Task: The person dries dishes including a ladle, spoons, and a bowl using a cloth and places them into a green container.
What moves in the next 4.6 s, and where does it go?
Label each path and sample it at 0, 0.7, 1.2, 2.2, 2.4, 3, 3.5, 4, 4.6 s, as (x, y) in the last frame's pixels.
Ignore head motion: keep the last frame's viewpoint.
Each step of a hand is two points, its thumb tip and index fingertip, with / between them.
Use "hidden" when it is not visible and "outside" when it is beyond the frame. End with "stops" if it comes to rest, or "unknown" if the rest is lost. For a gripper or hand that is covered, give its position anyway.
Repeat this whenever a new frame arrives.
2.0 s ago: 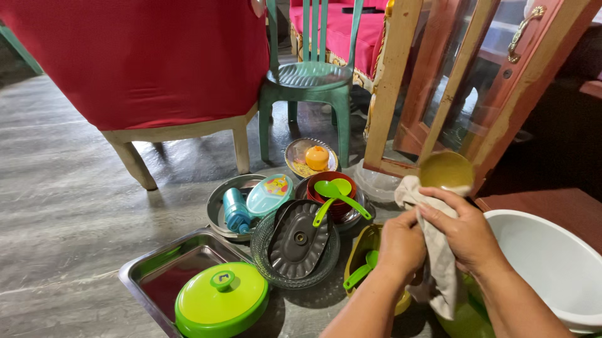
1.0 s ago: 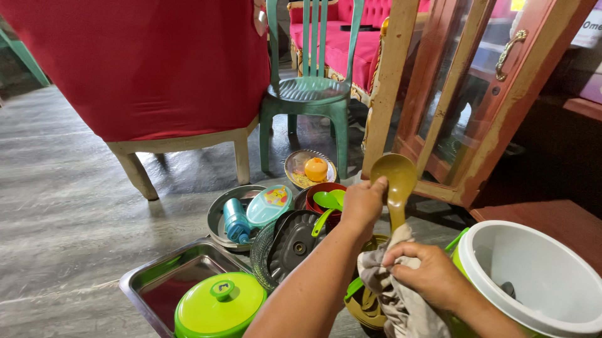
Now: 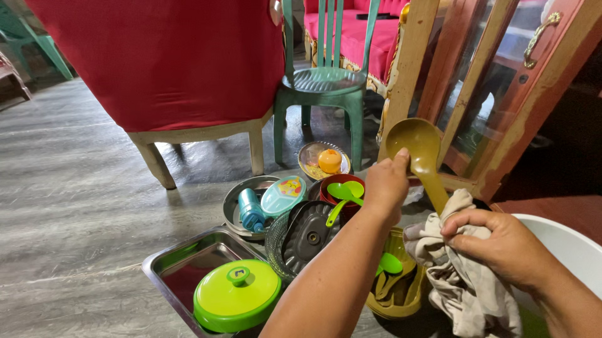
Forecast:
beige dish cloth: (463, 272) (513, 284) (517, 238) (504, 235) (482, 255) (509, 300) outside outside outside
olive plastic ladle: (425, 174) (409, 153) (481, 176) (504, 205) (500, 191) (490, 209) (534, 227) (551, 259) (538, 275)
left hand: (400, 155)/(410, 168) (410, 161)/(423, 171) (472, 194)/(481, 181) (491, 209)/(491, 221) (490, 199)/(491, 211) (491, 233)/(502, 210) (530, 239)/(534, 226) (548, 265)/(556, 267) (539, 252)/(524, 270)
right hand: (449, 239)/(446, 234) (482, 243)/(483, 237) (546, 184)/(541, 168) (561, 174)/(530, 168) (533, 179)/(496, 193) (490, 236)/(485, 230) outside outside outside

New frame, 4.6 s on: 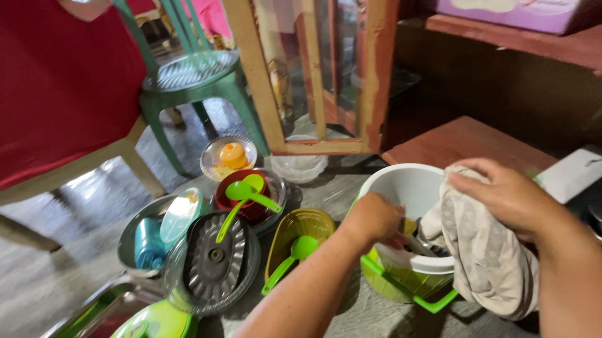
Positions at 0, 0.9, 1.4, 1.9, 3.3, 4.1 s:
beige dish cloth: (482, 246) (336, 266) (345, 263) (343, 215) (360, 226) (357, 208)
olive plastic ladle: hidden hidden hidden (303, 215) (340, 218) (335, 201)
left hand: (404, 207)/(399, 226) (315, 278)/(311, 276) (313, 271)/(311, 272) (307, 254)/(294, 214) (327, 235)/(340, 212) (327, 224)/(343, 211)
right hand: (454, 176)/(449, 172) (319, 234)/(324, 211) (325, 228)/(331, 209) (347, 172)/(348, 153) (342, 153)/(340, 147) (350, 152)/(348, 149)

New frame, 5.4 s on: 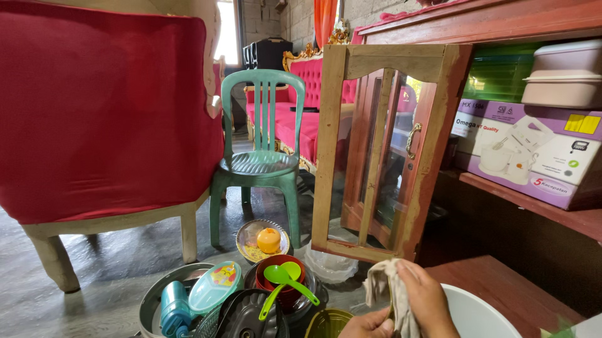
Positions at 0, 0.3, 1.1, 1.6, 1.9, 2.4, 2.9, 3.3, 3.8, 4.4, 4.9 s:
beige dish cloth: (395, 296) (387, 287) (425, 324) outside outside outside (406, 330) outside outside outside outside
olive plastic ladle: (390, 312) (386, 283) (390, 304) (393, 289) (394, 323) (369, 291) (386, 315) (368, 286) (396, 282) (383, 263) (336, 280)
left hand: (391, 322)/(399, 311) (385, 309)/(389, 296) (399, 330)/(399, 314) outside/(382, 318) outside/(395, 325) (368, 318)/(378, 305) (388, 335)/(389, 317) (368, 309)/(367, 296) (383, 318)/(384, 326) (376, 262)/(374, 267) (326, 259)/(323, 267)
right hand: (402, 264)/(395, 261) (414, 268)/(400, 269) (415, 269)/(422, 262) (378, 319)/(383, 312) (404, 288)/(409, 277) (392, 317)/(397, 320) (390, 292)/(399, 277) (384, 303)/(387, 292) (391, 302)/(382, 304) (383, 286)/(382, 288) outside/(341, 336)

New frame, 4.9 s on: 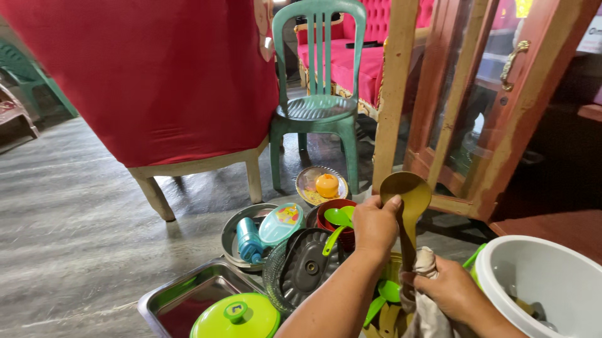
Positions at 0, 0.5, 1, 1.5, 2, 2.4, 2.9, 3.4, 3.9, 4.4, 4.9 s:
beige dish cloth: (428, 300) (424, 288) (422, 298) (444, 313) outside outside outside (465, 307) (450, 310) (440, 333) (472, 317)
olive plastic ladle: (407, 221) (404, 222) (412, 196) (385, 193) (478, 254) (527, 284) (539, 301) hidden hidden hidden hidden
left hand: (399, 198)/(394, 206) (396, 213)/(394, 214) (404, 217)/(406, 221) (384, 207)/(394, 210) (473, 278)/(474, 253) (526, 287)/(542, 297) (539, 282)/(528, 292) (448, 263)/(459, 267) (413, 306)/(411, 306) (404, 314)/(396, 307) (404, 283)/(421, 269)
right hand: (407, 279)/(409, 274) (403, 249)/(405, 247) (412, 249)/(408, 246) (412, 273)/(415, 263) (561, 237)/(554, 243) outside (572, 253)/(564, 255) (462, 252)/(460, 221) (437, 278)/(438, 256) (427, 299)/(436, 269) (468, 280)/(461, 252)

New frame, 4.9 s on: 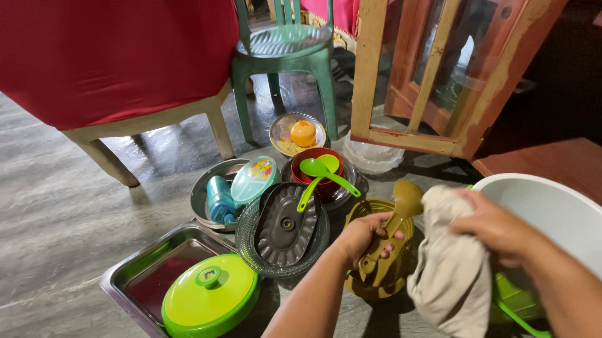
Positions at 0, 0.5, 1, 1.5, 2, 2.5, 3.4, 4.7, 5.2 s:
beige dish cloth: (451, 263) (463, 235) (508, 240) (479, 225) (505, 223) (456, 231) (481, 212) (473, 215) (469, 231)
olive plastic ladle: (395, 221) (421, 245) (471, 229) (456, 220) (471, 169) (466, 171) (456, 175) (460, 161) (450, 171)
left hand: (382, 234)/(401, 217) (429, 221)/(449, 206) (459, 236)/(468, 217) (452, 214)/(467, 199) (452, 199)/(457, 176) (402, 212)/(403, 212) (453, 192)/(449, 195) (445, 194)/(442, 195) (440, 203)/(462, 176)
right hand: (449, 226)/(443, 197) (437, 187)/(456, 152) (497, 155)/(476, 154) (466, 159)/(474, 146) (539, 137)/(512, 138) (439, 216)/(422, 174) (489, 163)/(492, 145) (490, 172)/(478, 165) (491, 178)/(467, 173)

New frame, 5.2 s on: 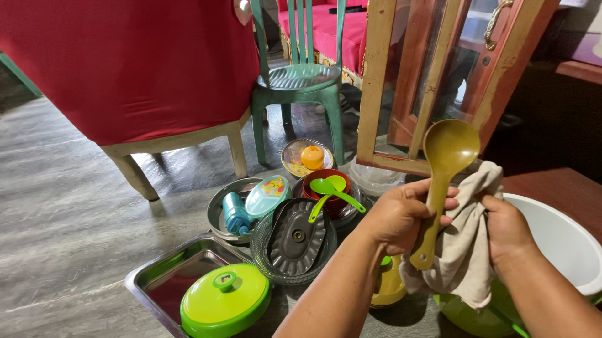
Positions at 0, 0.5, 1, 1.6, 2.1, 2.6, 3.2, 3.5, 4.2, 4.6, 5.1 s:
beige dish cloth: (461, 239) (458, 246) (441, 242) (442, 248) (444, 247) (437, 279) (411, 285) (429, 278) (417, 290) (415, 276) (419, 275)
olive plastic ladle: (439, 183) (441, 180) (443, 172) (434, 170) (449, 162) (405, 203) (383, 183) (406, 192) (385, 194) (404, 175) (415, 167)
left hand: (432, 209)/(449, 187) (438, 204)/(455, 188) (430, 187)/(432, 199) (424, 190)/(421, 188) (414, 186)/(412, 178) (399, 174)/(399, 175) (373, 157)/(375, 142) (398, 178)/(395, 164) (379, 179)/(388, 177) (405, 188)/(421, 179) (416, 190)/(431, 178)
right hand: (477, 193)/(457, 189) (470, 196)/(452, 192) (460, 196)/(443, 191) (449, 194)/(437, 191) (446, 190)/(437, 185) (406, 229)/(396, 226) (395, 241)/(386, 234) (415, 223)/(405, 222) (404, 255)/(396, 252) (418, 237)/(407, 233) (425, 232)/(416, 226)

